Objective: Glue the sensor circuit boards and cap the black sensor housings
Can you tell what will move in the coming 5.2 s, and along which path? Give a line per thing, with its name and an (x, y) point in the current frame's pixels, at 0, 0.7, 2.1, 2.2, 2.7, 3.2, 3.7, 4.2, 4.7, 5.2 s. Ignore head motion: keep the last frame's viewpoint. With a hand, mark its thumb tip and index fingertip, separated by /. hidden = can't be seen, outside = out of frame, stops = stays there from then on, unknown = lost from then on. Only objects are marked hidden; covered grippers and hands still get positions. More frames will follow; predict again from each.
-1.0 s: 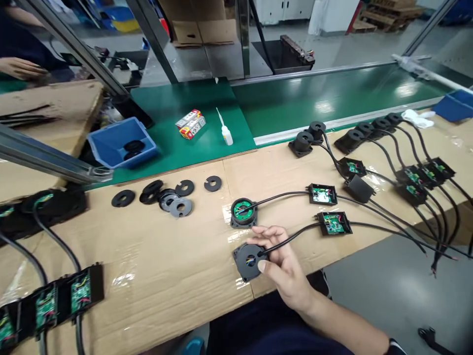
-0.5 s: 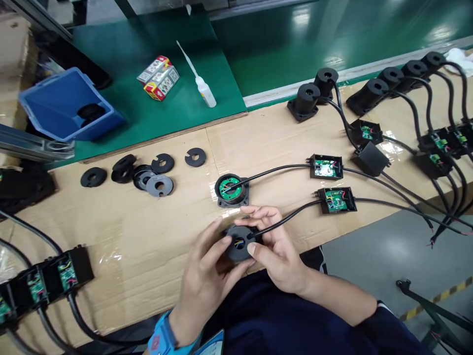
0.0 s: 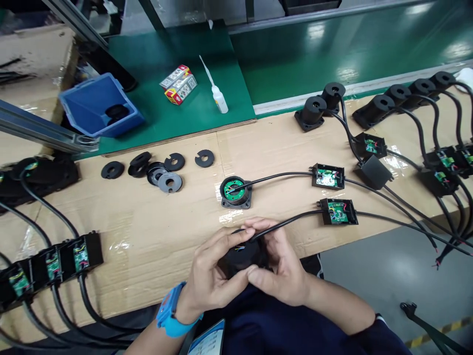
black sensor housing with cable and circuit box: (242, 256) (252, 281) (261, 284) (261, 286) (251, 284) (252, 287) (257, 280) (258, 272) (261, 285) (265, 278)
left hand: (252, 265)/(254, 233) (246, 301)/(257, 260) (255, 299)/(260, 256) (253, 297)/(259, 259) (244, 298)/(256, 271) (248, 303)/(249, 249) (266, 288)/(255, 241) (265, 285)/(250, 266) (266, 295)/(257, 244) (258, 308)/(255, 236)
right hand: (247, 282)/(255, 226) (250, 313)/(251, 248) outside/(275, 265) outside/(273, 264) (248, 324)/(255, 244) (250, 324)/(253, 270) (257, 316)/(256, 257) (274, 302)/(295, 267) (275, 311)/(276, 272) (349, 241)/(339, 235)

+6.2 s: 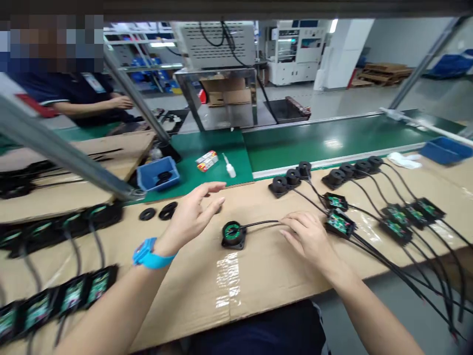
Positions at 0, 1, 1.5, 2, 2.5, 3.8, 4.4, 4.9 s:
black sensor housing with cable and circuit box: (234, 235) (234, 235) (233, 234) (224, 253) (225, 264) (227, 264) (224, 263) (232, 261)
white glue bottle with long nozzle: (230, 169) (232, 168) (266, 201) (268, 212) (258, 231) (250, 235) (250, 238) (259, 223)
left hand: (224, 198)/(224, 187) (218, 218)/(209, 221) (234, 248)/(223, 227) (226, 262)/(223, 247) (228, 272)/(219, 255) (229, 272)/(219, 257) (230, 270)/(218, 246) (232, 273)/(225, 244)
right hand: (284, 229)/(283, 222) (225, 170)/(230, 171) (263, 191)/(264, 196) (270, 205)/(268, 211) (251, 236)/(253, 233) (237, 243)/(248, 238) (235, 246)/(246, 237) (254, 224)/(256, 226)

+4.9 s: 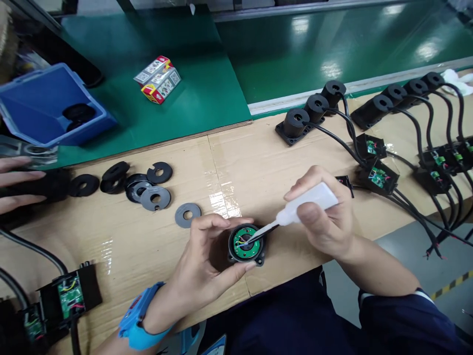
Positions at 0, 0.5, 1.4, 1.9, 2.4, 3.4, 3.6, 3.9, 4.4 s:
black sensor housing with cable and circuit box: (245, 244) (251, 246) (254, 244) (253, 243) (253, 243) (256, 248) (257, 245) (260, 247) (258, 243)
white glue bottle with long nozzle: (307, 204) (285, 218) (310, 180) (252, 120) (221, 96) stops
black notched ring cap: (188, 215) (188, 215) (188, 215) (190, 214) (186, 220) (226, 269) (254, 269) (263, 251) (262, 245)
left hand: (249, 260)/(232, 229) (253, 265)/(239, 230) (256, 269)/(245, 232) (182, 225)/(182, 217) (187, 232)/(184, 227) (229, 280)/(231, 276) (260, 292)/(252, 257) (274, 275)/(267, 234) (268, 271)/(263, 232)
right hand: (298, 208)/(290, 204) (258, 239)/(273, 219) (304, 168)/(294, 181) (240, 120)/(247, 109) (216, 106)/(223, 73) (278, 239)/(296, 233) (278, 236)/(294, 230) (279, 237)/(294, 232) (296, 266)/(307, 263)

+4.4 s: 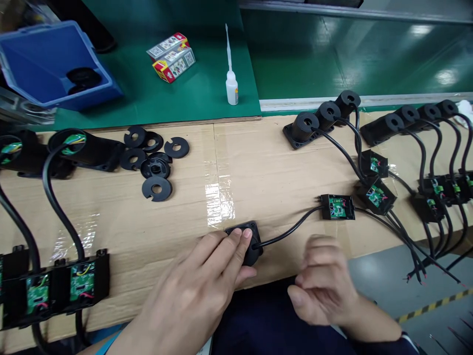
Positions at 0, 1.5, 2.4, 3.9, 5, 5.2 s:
black sensor housing with cable and circuit box: (245, 243) (248, 256) (250, 244) (245, 243) (243, 229) (243, 228)
black notched ring cap: (248, 246) (247, 262) (249, 248) (246, 242) (245, 231) (246, 230)
left hand: (251, 273)/(252, 233) (233, 259)/(250, 253) (234, 242)/(255, 234) (238, 255)/(237, 234) (241, 244)/(248, 237) (239, 245)/(258, 239)
right hand: (280, 272)/(290, 271) (257, 250)/(271, 227) (254, 249)/(267, 227) (256, 248)/(269, 224) (289, 254)/(299, 253) (293, 241)/(306, 235)

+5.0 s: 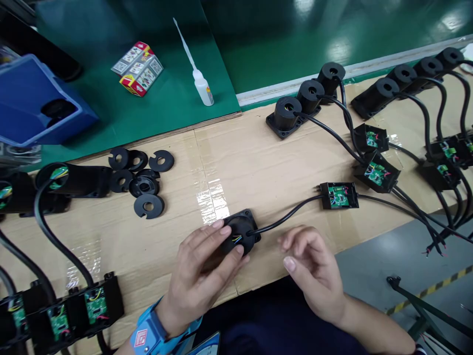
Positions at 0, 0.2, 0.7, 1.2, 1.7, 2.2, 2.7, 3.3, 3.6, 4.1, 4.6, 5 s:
black sensor housing with cable and circuit box: (239, 235) (240, 233) (239, 229) (236, 146) stops
black notched ring cap: (239, 238) (240, 236) (238, 231) (235, 141) (234, 135) stops
black sensor housing with cable and circuit box: (15, 193) (15, 193) (15, 193) (15, 193) (15, 193) hidden hidden (88, 247) (199, 235) (200, 227) (225, 226) (225, 226)
black sensor housing with cable and circuit box: (70, 180) (70, 180) (70, 180) (70, 180) (70, 180) (73, 179) (78, 173) (103, 206) (215, 194) (218, 190) (226, 188) (226, 188)
black notched ring cap: (149, 206) (149, 206) (149, 206) (149, 206) (149, 206) (149, 206) (149, 206) (149, 206) (149, 206) (149, 206) (140, 193) (162, 202)
left hand: (237, 251)/(240, 246) (237, 252)/(252, 245) (244, 241)/(257, 231) (243, 154)/(247, 144) (164, 154)/(184, 116) (59, 198)/(47, 150) (82, 187)/(67, 151) (96, 220)/(60, 183) (217, 210)/(192, 193) (212, 259)/(200, 188) (152, 227)/(160, 204) (156, 218)/(157, 213)
right hand: (288, 257)/(297, 255) (289, 243)/(300, 237) (278, 217)/(274, 211) (270, 140)/(265, 130) outside outside outside outside (419, 298)/(394, 294) (325, 247)/(341, 210) (322, 212)/(339, 188) (236, 104)/(242, 93)

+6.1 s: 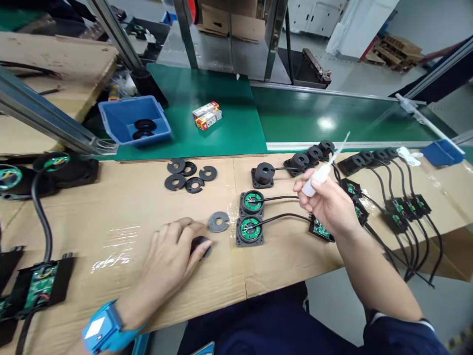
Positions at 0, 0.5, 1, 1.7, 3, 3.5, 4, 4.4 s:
white glue bottle with long nozzle: (316, 179) (317, 184) (315, 202) (300, 224) (299, 224) (299, 225) (306, 224) (294, 216)
black sensor housing with cable and circuit box: (250, 231) (248, 235) (247, 246) (246, 250) (245, 250) (245, 250) (245, 250) (253, 254)
left hand: (212, 243)/(205, 232) (257, 240)/(250, 217) (249, 250)/(246, 231) (249, 252)/(249, 232) (247, 252)/(249, 232) (248, 252)/(248, 231) (252, 257)/(253, 228) (256, 265)/(262, 234)
right hand: (310, 177)/(303, 175) (326, 176)/(313, 184) (309, 199)/(308, 202) (285, 228)/(290, 227) (288, 227)/(288, 229) (287, 226)/(289, 228) (296, 224)/(292, 224) (282, 214)/(286, 220)

